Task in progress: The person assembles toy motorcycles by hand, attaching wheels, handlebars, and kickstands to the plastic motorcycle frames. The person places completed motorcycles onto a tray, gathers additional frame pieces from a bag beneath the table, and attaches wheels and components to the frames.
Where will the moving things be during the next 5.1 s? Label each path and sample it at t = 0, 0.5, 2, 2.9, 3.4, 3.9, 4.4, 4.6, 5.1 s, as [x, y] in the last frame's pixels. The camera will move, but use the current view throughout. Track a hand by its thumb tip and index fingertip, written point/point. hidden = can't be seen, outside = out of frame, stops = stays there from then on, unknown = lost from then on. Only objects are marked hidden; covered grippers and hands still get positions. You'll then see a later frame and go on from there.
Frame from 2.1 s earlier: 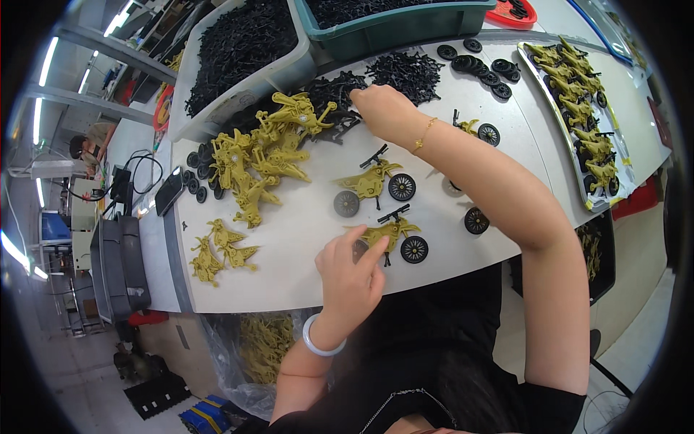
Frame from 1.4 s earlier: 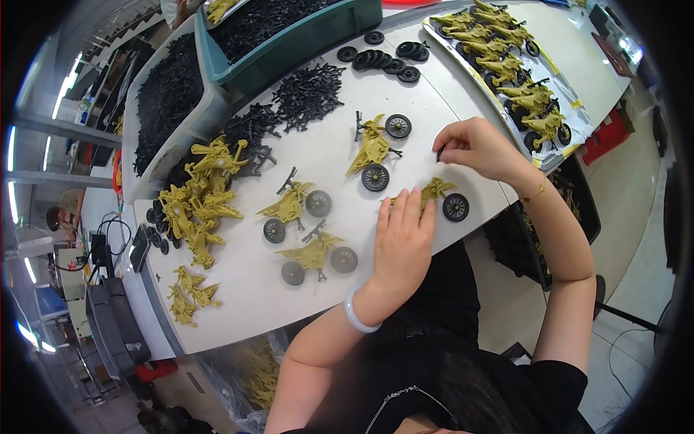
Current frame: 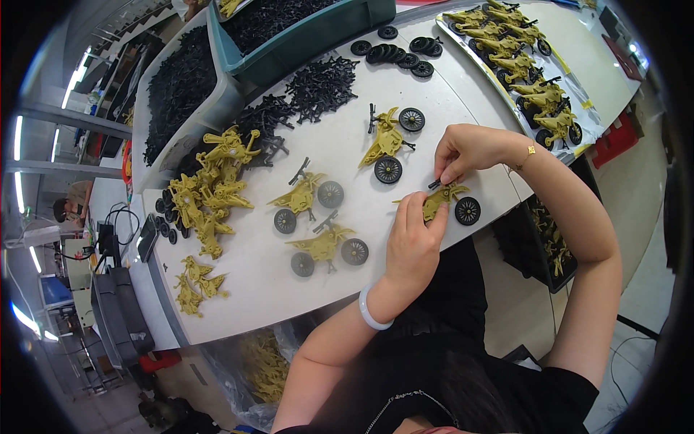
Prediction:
black toy handlebar: [437, 182] [435, 177] [422, 185] [436, 176] [436, 176] [436, 176] [436, 176] [436, 176] [441, 178]
small black kickstand: hidden hidden [453, 208] [462, 217] [462, 217] [462, 217] [462, 217] [462, 217] [449, 229]
yellow plastic frame half: [213, 285] [213, 285] [213, 285] [218, 283] [220, 281] [226, 282] [227, 279] [370, 254] [448, 201]
left hand: [434, 223]/[444, 206] [433, 226]/[443, 206] [437, 227]/[443, 201] [226, 293]/[223, 276] [219, 304]/[212, 298] [234, 299]/[218, 287] [239, 298]/[218, 284] [355, 282]/[347, 252] [432, 230]/[436, 203]
right hand: [444, 185]/[443, 181] [394, 103]/[394, 98] [460, 219]/[466, 221] [507, 200]/[505, 184] [506, 190]/[502, 174] [555, 353]/[564, 342] [544, 235]/[542, 238] [465, 165]/[462, 158] [476, 186]/[470, 179]

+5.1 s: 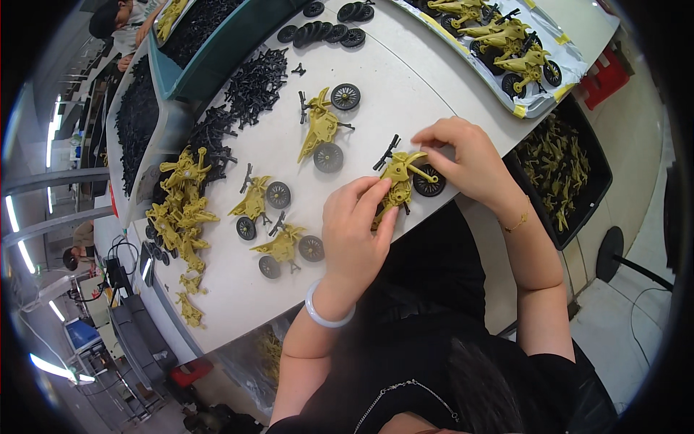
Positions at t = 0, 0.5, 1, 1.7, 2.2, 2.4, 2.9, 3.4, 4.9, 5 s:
yellow toy motorcycle with black wheels: [399, 190] [392, 189] [390, 187] [389, 185] [383, 208] [380, 224] [368, 234] stops
black toy handlebar: [386, 153] [385, 153] [385, 153] [385, 153] [359, 192] [354, 212] [343, 220] [343, 224] stops
small black kickstand: [407, 208] [404, 209] [405, 209] [404, 209] [408, 221] [406, 234] [392, 246] [392, 250] [389, 256] [390, 255]
yellow plastic frame half: [398, 178] [394, 174] [395, 172] [394, 172] [391, 199] [390, 215] [374, 225] [371, 229] stops
left hand: [389, 212]/[384, 183] [381, 211]/[379, 184] [381, 209]/[390, 180] [384, 208]/[389, 186] [392, 223]/[362, 165] [390, 236]/[373, 191] [384, 244]/[367, 208] [382, 248]/[372, 217] [376, 242]/[376, 226] [378, 241]/[378, 225]
right hand: [433, 153]/[426, 146] [407, 220]/[417, 205] [407, 212]/[413, 209] [408, 213]/[412, 209] [415, 225]/[414, 218] [415, 240]/[412, 229] [403, 251]/[399, 237] [402, 254]/[398, 242] [393, 250]/[391, 239] [393, 249]/[391, 238]

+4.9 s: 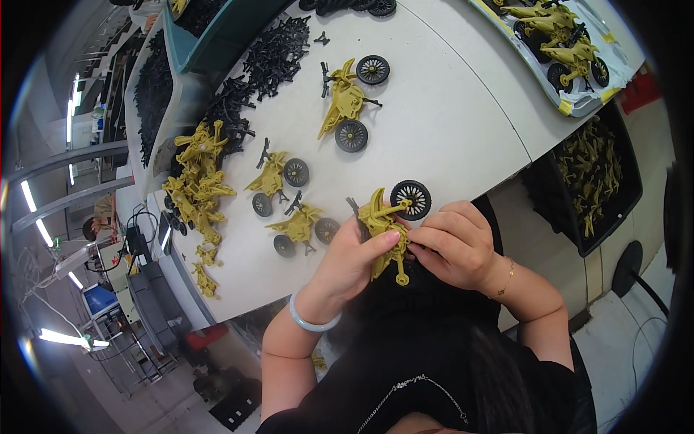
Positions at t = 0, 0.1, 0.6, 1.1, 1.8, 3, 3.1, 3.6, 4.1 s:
yellow toy motorcycle with black wheels: [386, 229] [387, 228] [389, 230] [387, 231] [395, 242] [385, 246] [376, 249] [370, 267] [369, 272]
black toy handlebar: [358, 217] [360, 216] [362, 217] [359, 220] [369, 223] [353, 233] [344, 236] [332, 259] [329, 267]
small black kickstand: [410, 248] [411, 248] [416, 247] [419, 256] [423, 268] [422, 262] [419, 262] [417, 277] [416, 278]
yellow plastic frame half: [386, 228] [387, 227] [389, 229] [387, 230] [394, 241] [387, 244] [380, 249] [373, 271] [368, 276]
left hand: [397, 232]/[399, 213] [399, 231]/[401, 213] [402, 240]/[403, 218] [399, 242]/[399, 216] [409, 259]/[399, 208] [404, 266]/[407, 233] [394, 267]/[396, 232] [394, 287]/[390, 252] [394, 286]/[383, 254]
right hand: [415, 241]/[414, 231] [415, 240]/[414, 231] [417, 246]/[420, 237] [417, 250]/[420, 240] [436, 259]/[450, 220] [418, 244]/[434, 206] [428, 273]/[447, 231] [396, 284]/[412, 268] [398, 277]/[397, 262]

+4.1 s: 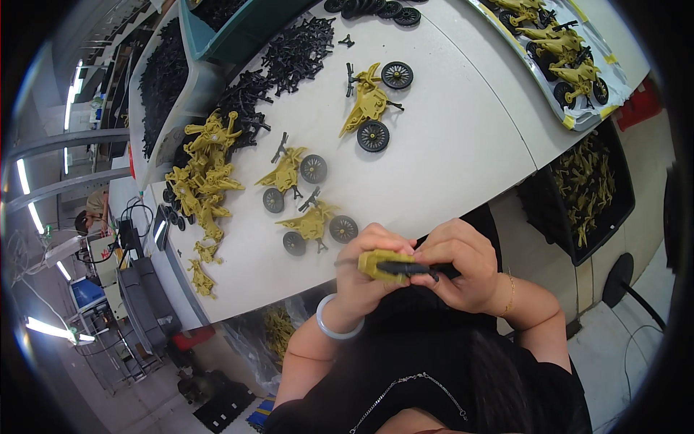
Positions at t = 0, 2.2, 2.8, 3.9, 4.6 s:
yellow toy motorcycle with black wheels: [393, 266] hidden [553, 85] hidden hidden
yellow toy motorcycle with black wheels: [311, 224] [311, 224] [311, 224] [336, 219] [360, 220]
yellow plastic frame half: [206, 251] [206, 251] [206, 251] [269, 244] [359, 215]
left hand: [411, 282]/[402, 251] [302, 249]/[298, 243] [298, 239]/[281, 221] [284, 276]/[265, 253] [349, 244]/[343, 213]
right hand: [414, 274]/[417, 257] outside [399, 193]/[392, 175] [405, 197]/[408, 188] [405, 191]/[401, 187]

